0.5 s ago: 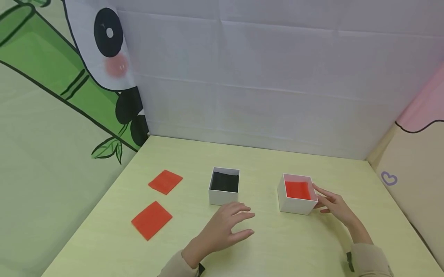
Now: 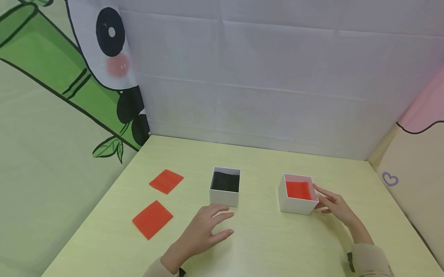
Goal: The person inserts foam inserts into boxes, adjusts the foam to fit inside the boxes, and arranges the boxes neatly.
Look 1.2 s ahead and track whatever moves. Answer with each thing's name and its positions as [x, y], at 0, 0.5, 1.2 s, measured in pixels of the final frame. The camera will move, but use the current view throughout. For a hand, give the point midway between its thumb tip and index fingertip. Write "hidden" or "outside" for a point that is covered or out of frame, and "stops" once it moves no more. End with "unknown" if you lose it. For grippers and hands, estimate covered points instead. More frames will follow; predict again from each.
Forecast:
left hand: [228, 223] [214, 217] [192, 204]

